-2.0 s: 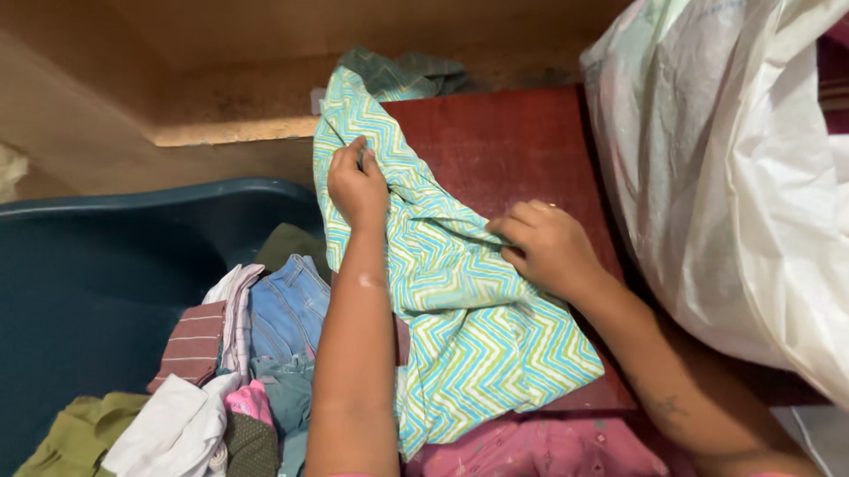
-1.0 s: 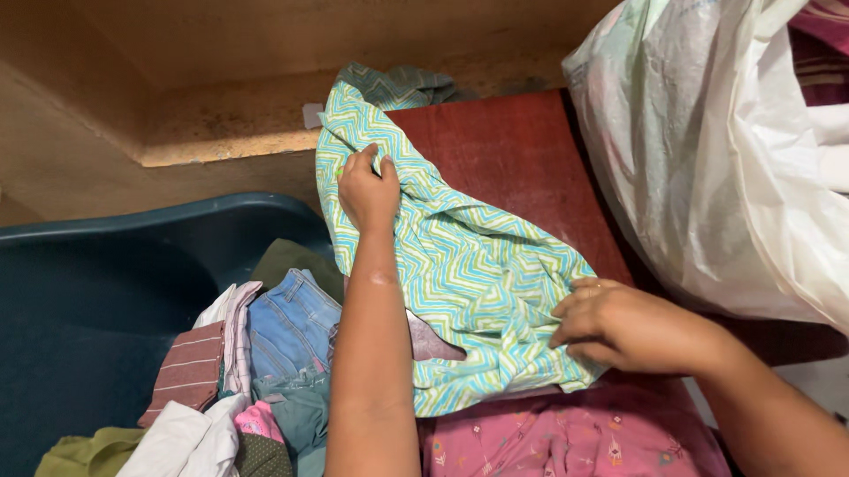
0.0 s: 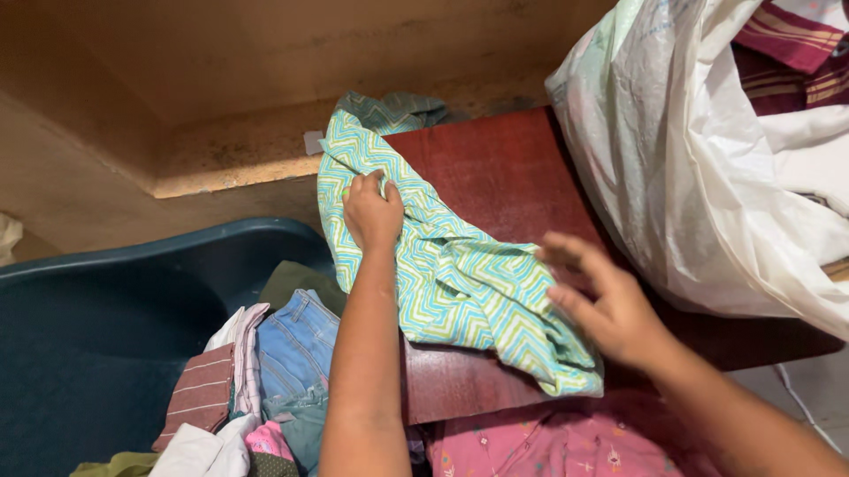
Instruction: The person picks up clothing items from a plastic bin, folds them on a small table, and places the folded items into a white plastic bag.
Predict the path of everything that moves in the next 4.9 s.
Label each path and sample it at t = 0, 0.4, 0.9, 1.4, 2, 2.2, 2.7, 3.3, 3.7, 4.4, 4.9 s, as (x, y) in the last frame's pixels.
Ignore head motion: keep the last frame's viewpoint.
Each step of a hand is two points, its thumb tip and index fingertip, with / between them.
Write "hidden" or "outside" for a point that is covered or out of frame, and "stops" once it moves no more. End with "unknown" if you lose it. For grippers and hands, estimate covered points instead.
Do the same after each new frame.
green and blue zigzag shirt: (438, 265) (436, 265) (434, 271) (446, 287) (518, 301) (492, 271) (448, 288) (490, 279) (518, 297) (499, 273) (475, 281)
left hand: (391, 183)/(380, 172) (391, 182)/(382, 171) (392, 185)/(382, 176) (410, 208)/(397, 183) (545, 321)/(537, 275) (464, 257)/(465, 221) (346, 265)/(382, 242) (506, 302)/(506, 288) (481, 304)/(459, 288) (367, 102)/(353, 85) (372, 138)/(358, 162)
right hand: (552, 293)/(554, 237) (502, 359)/(497, 304) (549, 391)/(533, 348) (588, 374)/(572, 360) (766, 405)/(816, 354) (569, 248)/(557, 218) (502, 261)/(506, 196) (582, 269)/(561, 231) (564, 270)/(564, 236) (579, 266)/(568, 240) (563, 255)/(559, 228)

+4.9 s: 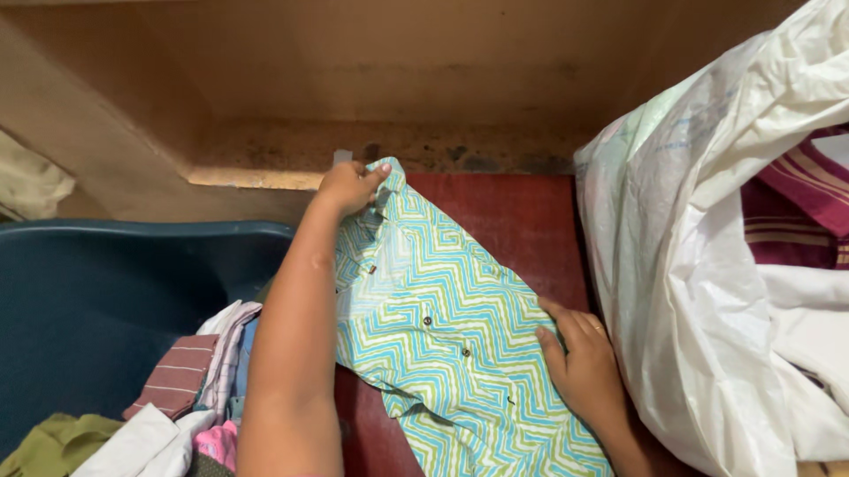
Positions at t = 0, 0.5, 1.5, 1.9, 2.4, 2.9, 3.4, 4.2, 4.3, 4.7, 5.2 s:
green and blue zigzag shirt: (451, 331) (444, 322) (448, 348) (465, 364) (448, 342) (458, 354) (460, 323) (467, 336) (467, 339) (468, 342) (468, 331)
left hand: (387, 167)/(371, 186) (382, 154)/(371, 156) (394, 233)/(376, 214) (439, 268)/(434, 250) (339, 247)/(323, 233) (326, 267)/(310, 259) (326, 209)/(303, 206) (342, 216)/(301, 196) (346, 216)/(303, 195) (346, 211)/(304, 193) (351, 218)/(308, 190)
right hand: (541, 330)/(544, 301) (534, 327)/(543, 321) (510, 356)/(511, 314) (465, 362)/(475, 298) (470, 353)/(486, 294) (478, 364)/(492, 302) (456, 407)/(470, 333) (468, 446)/(464, 425) (456, 450)/(448, 430) (406, 440)/(406, 398) (453, 417)/(439, 393)

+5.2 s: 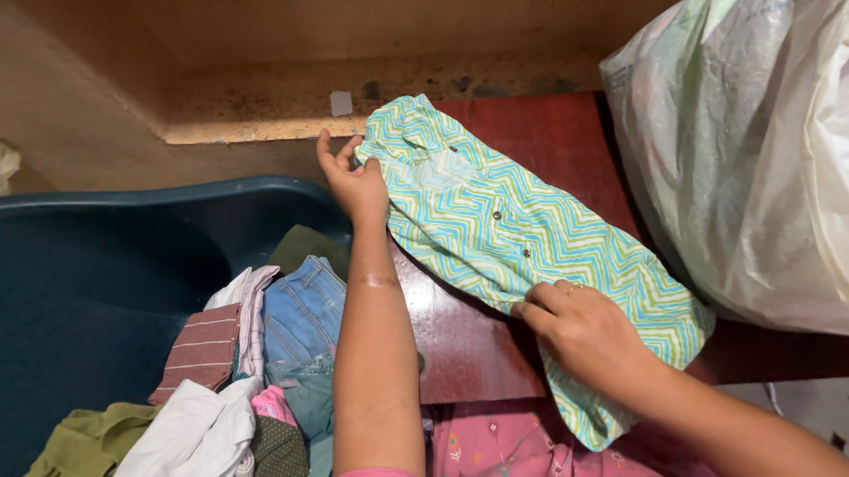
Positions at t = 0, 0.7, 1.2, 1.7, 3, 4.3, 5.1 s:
green and blue zigzag shirt: (527, 252) (528, 254) (526, 253) (524, 254) (521, 259) (516, 256) (527, 276)
left hand: (374, 159)/(323, 132) (376, 159)/(329, 130) (374, 159)/(330, 128) (374, 159)/(332, 127) (373, 159)/(335, 125) (360, 153)/(327, 139) (395, 152)/(375, 158)
right hand: (538, 329)/(519, 309) (524, 338)/(503, 306) (531, 330)/(519, 313) (533, 345)/(537, 329) (563, 333)/(562, 314) (507, 358)/(480, 297) (519, 209)/(515, 186)

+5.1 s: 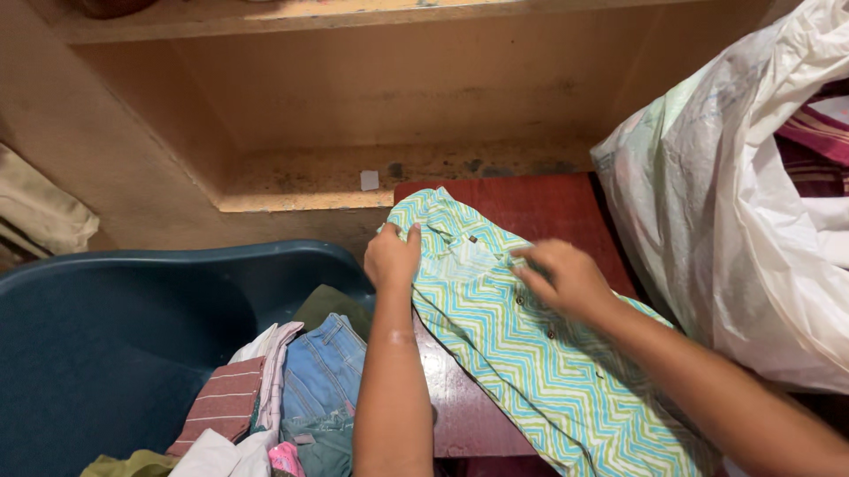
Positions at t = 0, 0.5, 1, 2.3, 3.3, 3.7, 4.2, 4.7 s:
green and blue zigzag shirt: (531, 338) (510, 328) (496, 325) (499, 316) (498, 312) (542, 332) stops
left hand: (416, 226)/(398, 230) (371, 217)/(382, 205) (356, 218)/(343, 217) (404, 242)/(394, 217) (415, 235)/(388, 209) (435, 242)/(428, 222) (441, 242)/(423, 211) (457, 247)/(444, 211)
right hand: (522, 277)/(518, 257) (476, 228)/(472, 225) (465, 232)/(466, 200) (491, 236)/(481, 219) (481, 232)/(469, 212) (528, 246)/(523, 225) (497, 288)/(501, 240) (483, 286)/(485, 241)

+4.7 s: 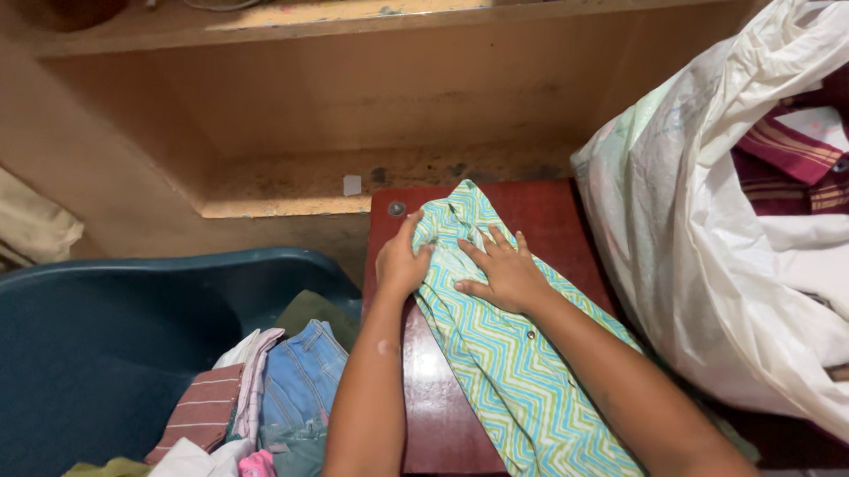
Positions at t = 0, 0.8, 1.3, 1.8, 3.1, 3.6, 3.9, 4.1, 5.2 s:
green and blue zigzag shirt: (517, 338) (479, 320) (477, 325) (478, 315) (491, 338) (507, 353) (497, 351) stops
left hand: (433, 247)/(419, 211) (386, 220)/(376, 203) (458, 255)/(440, 226) (449, 250)/(428, 220) (474, 278)/(455, 242) (402, 259)/(367, 239) (412, 274)/(354, 253) (424, 289)/(366, 246) (412, 270)/(341, 252)
right hand: (456, 289)/(461, 241) (439, 338)/(440, 280) (474, 331)/(485, 270) (557, 309)/(563, 307) (543, 335)/(539, 304) (518, 371)/(509, 314) (516, 367)/(509, 312) (516, 366)/(508, 312) (522, 368)/(512, 318)

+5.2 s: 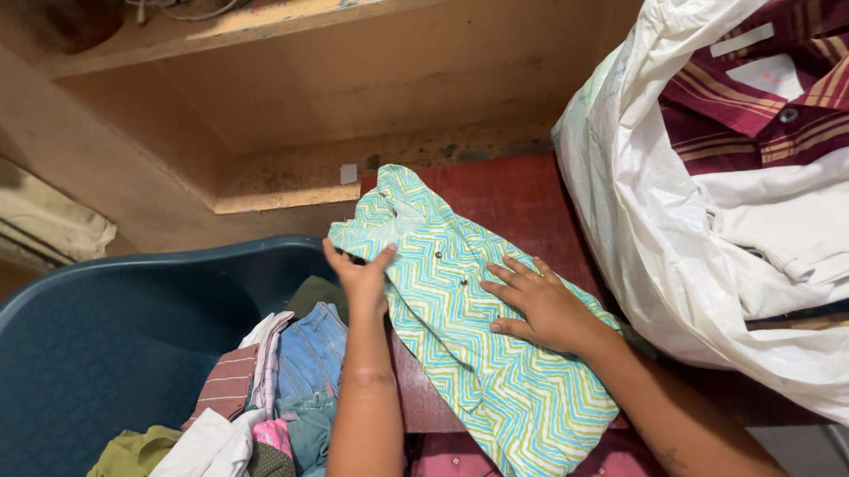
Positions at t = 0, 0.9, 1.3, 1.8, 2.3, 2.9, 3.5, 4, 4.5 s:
green and blue zigzag shirt: (478, 315) (489, 316) (488, 318) (457, 299) (454, 285) (483, 300) (485, 304) (478, 311) (456, 264)
left hand: (393, 247)/(328, 236) (384, 249)/(322, 253) (382, 249)/(319, 253) (353, 251)/(293, 267) (353, 253)/(330, 233) (427, 321)/(445, 258) (456, 299)/(451, 253) (444, 333)/(452, 265) (418, 272)/(384, 231)
right hand: (494, 331)/(485, 285) (501, 464)/(478, 414) (473, 465)/(446, 395) (440, 335)/(442, 268) (437, 312)/(424, 260) (528, 236)/(518, 209) (496, 260)/(516, 210) (494, 276)/(505, 229) (497, 292)/(496, 251)

